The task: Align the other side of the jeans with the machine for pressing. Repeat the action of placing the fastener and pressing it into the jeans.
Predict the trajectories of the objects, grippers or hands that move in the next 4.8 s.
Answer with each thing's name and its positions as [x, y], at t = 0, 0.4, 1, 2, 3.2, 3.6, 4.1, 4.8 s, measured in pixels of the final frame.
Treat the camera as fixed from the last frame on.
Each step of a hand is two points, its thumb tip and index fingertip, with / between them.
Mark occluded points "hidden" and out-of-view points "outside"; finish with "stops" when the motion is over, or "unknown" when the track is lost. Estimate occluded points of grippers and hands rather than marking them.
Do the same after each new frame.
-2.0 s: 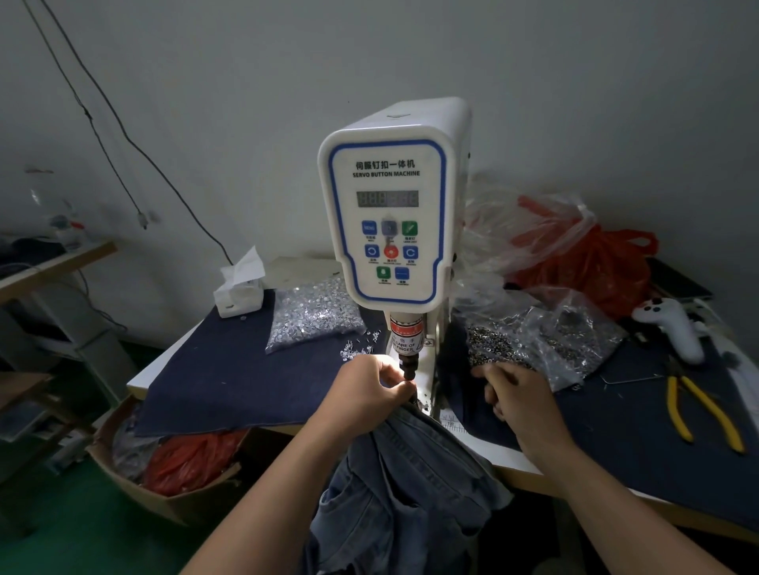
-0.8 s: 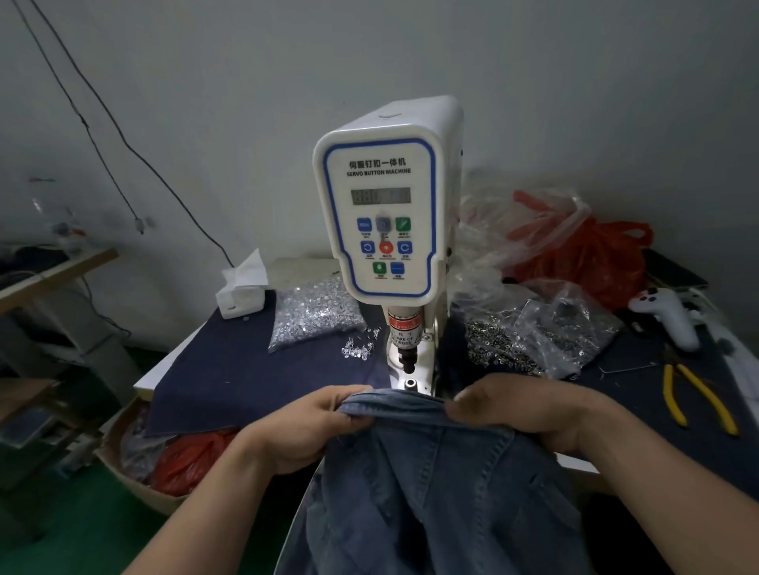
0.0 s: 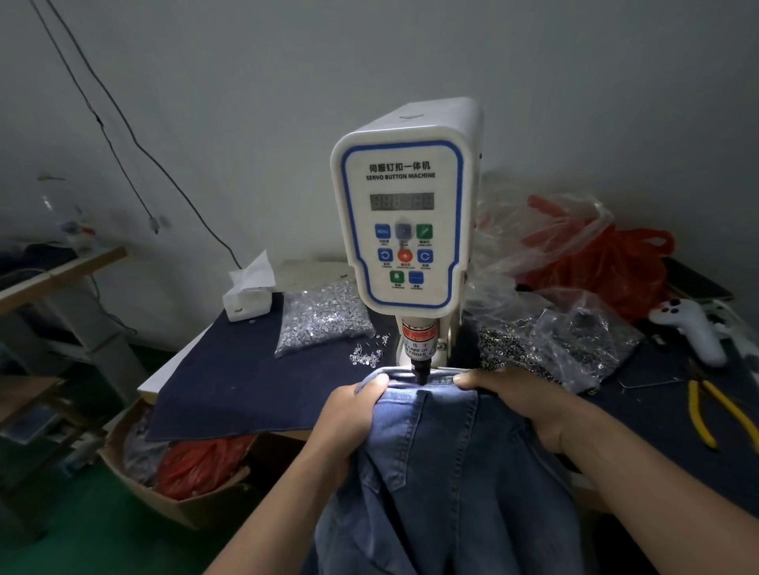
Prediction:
blue denim jeans: [439, 474] [439, 471] [438, 477] [437, 476] [421, 502] [441, 492] [394, 473] [392, 478]
left hand: [383, 378]/[400, 395] [383, 375]/[377, 405] [385, 376]/[385, 405] [387, 377]/[385, 404] [413, 404]/[418, 451] [392, 418]/[399, 429] [349, 361]/[355, 360] [362, 356]/[359, 361]
right hand: [453, 386]/[452, 401] [452, 390]/[461, 409] [451, 394]/[458, 407] [453, 396]/[459, 405] [466, 476]/[455, 469] [493, 444]/[495, 456] [534, 360]/[532, 374] [529, 360]/[525, 353]

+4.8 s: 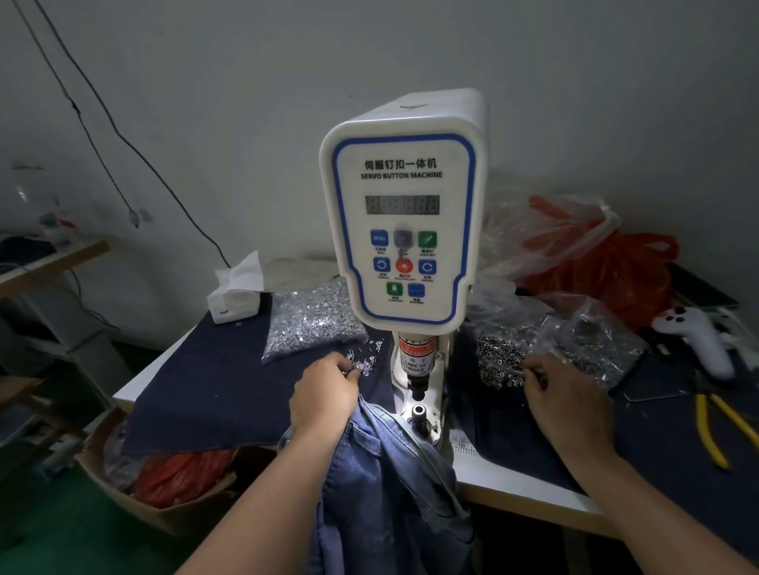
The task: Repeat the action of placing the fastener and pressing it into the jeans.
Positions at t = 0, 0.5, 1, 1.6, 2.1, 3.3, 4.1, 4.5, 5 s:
blue denim jeans: [385, 496] [386, 491] [382, 490] [382, 491] [389, 513] [421, 524] [419, 532] stops
small metal rivet cap: hidden [525, 363] [469, 388] [433, 395] [422, 399] hidden hidden hidden hidden
small silver rivet tack: hidden hidden hidden hidden [366, 391] [420, 409] stops
left hand: [354, 365]/[351, 370] [340, 368]/[341, 367] [339, 364]/[342, 368] [348, 365]/[352, 365] [364, 395]/[364, 395] [419, 404]/[416, 398] [421, 408]/[424, 405] stops
right hand: [531, 371]/[527, 363] [528, 370]/[527, 365] [469, 388]/[470, 389] [434, 398]/[435, 405] [419, 404]/[425, 405] [514, 372]/[496, 386] stops

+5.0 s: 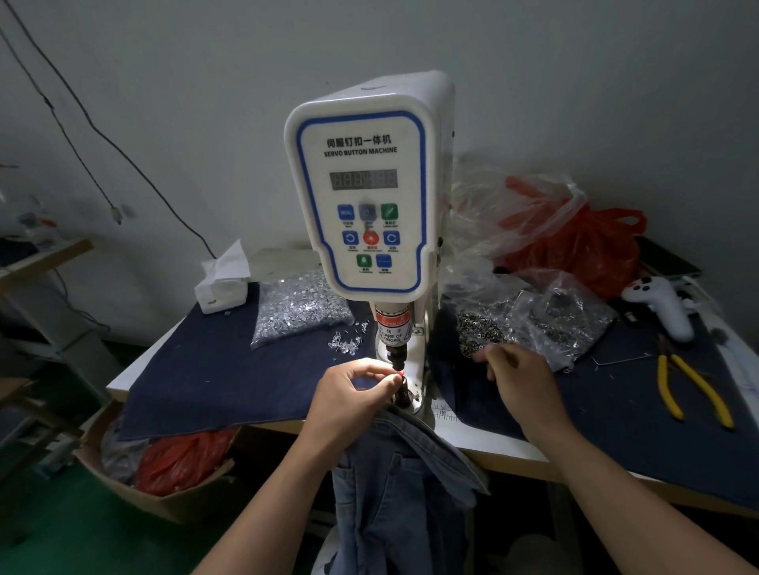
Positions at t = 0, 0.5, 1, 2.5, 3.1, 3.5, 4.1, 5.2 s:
blue denim jeans: [401, 492] [399, 504] [396, 502] [437, 465] [438, 459] [437, 460] [436, 459] [417, 483]
left hand: [400, 374]/[402, 375] [399, 376]/[402, 372] [374, 363]/[386, 359] [373, 358]/[372, 391] [378, 357]/[375, 384] [377, 357]/[366, 387] [377, 360]/[364, 390] [371, 408]/[382, 419]
right hand: [490, 346]/[474, 359] [490, 345]/[473, 358] [492, 344]/[476, 355] [440, 359]/[459, 401] [436, 373]/[464, 395] [438, 374]/[471, 393] [440, 378]/[461, 396] [418, 401]/[415, 431]

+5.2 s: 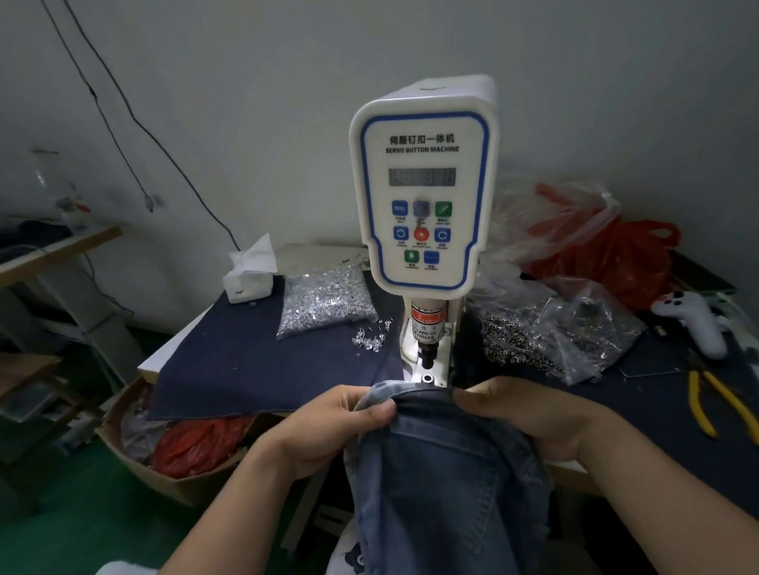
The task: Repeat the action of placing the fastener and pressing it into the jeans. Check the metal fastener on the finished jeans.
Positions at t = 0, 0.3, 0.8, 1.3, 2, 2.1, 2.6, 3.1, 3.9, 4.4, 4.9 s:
blue denim jeans: [445, 480] [421, 490] [438, 493] [440, 485] [401, 479] [401, 476] [415, 508] [423, 530] [413, 522] [432, 487] [352, 462]
left hand: [402, 403]/[409, 416] [374, 394]/[392, 404] [371, 381]/[384, 410] [427, 401]/[428, 410] [392, 369]/[413, 386] [392, 367]/[408, 394] [391, 426]/[408, 432] [385, 439]/[368, 429] [415, 422]/[427, 434] [403, 404]/[425, 405] [362, 341]/[352, 377]
right hand: [449, 399]/[442, 430] [459, 406]/[460, 429] [464, 374]/[462, 404] [434, 397]/[438, 413] [451, 408]/[441, 386] [426, 383]/[434, 400] [444, 405]/[443, 413] [452, 479]/[457, 443] [426, 465]/[443, 466] [437, 375]/[463, 401] [531, 349]/[542, 342]

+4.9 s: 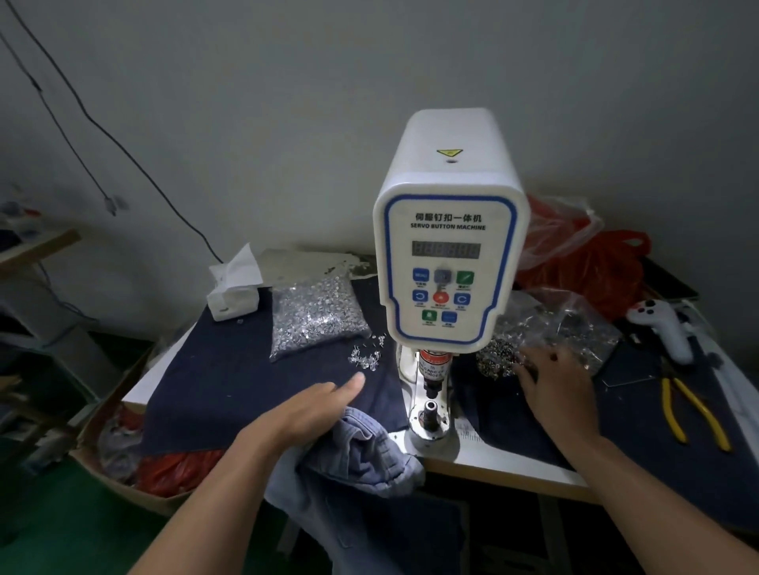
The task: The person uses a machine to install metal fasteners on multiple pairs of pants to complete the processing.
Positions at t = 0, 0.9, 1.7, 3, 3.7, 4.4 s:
blue denim jeans: [362, 492] [362, 488] [361, 485] [386, 506] [438, 510] [418, 516]
small metal rivet cap: hidden hidden [493, 351] [439, 392] hidden hidden
small silver rivet tack: hidden hidden hidden [386, 392] [433, 401] [432, 411]
left hand: [364, 371]/[354, 403] [351, 357]/[351, 357] [348, 360]/[349, 363] [376, 389]/[382, 389] [429, 399]/[432, 403] [393, 400]/[407, 413]
right hand: [522, 365]/[532, 356] [515, 368]/[521, 367] [496, 354]/[502, 356] [432, 397]/[433, 402] [507, 381]/[485, 397] [494, 392]/[477, 401]

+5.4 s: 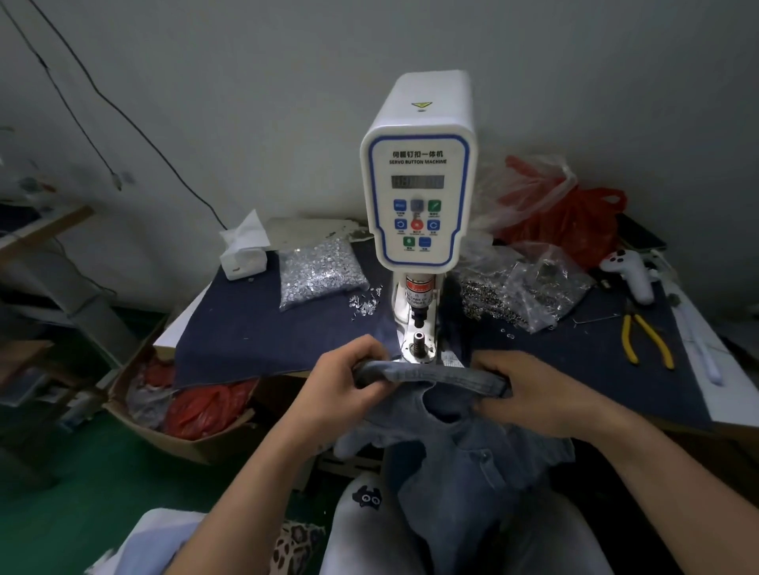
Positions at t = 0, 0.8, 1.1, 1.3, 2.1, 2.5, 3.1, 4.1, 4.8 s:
blue denim jeans: [457, 451] [444, 454] [431, 461] [442, 451] [431, 454] [429, 462] [463, 444] [451, 443] [413, 434]
left hand: [395, 377]/[388, 372] [407, 368]/[419, 365] [414, 413]/[414, 389] [394, 408]/[382, 393] [333, 358]/[338, 383] [425, 413]/[420, 372] [391, 331]/[410, 367] [404, 378]/[386, 386] [412, 384]/[401, 366]
right hand: [474, 403]/[481, 396] [451, 418]/[452, 421] [465, 426]/[438, 405] [438, 433]/[434, 397] [437, 401]/[446, 402] [445, 406]/[422, 395] [432, 356]/[441, 376] [451, 369]/[442, 374] [431, 397]/[426, 390]

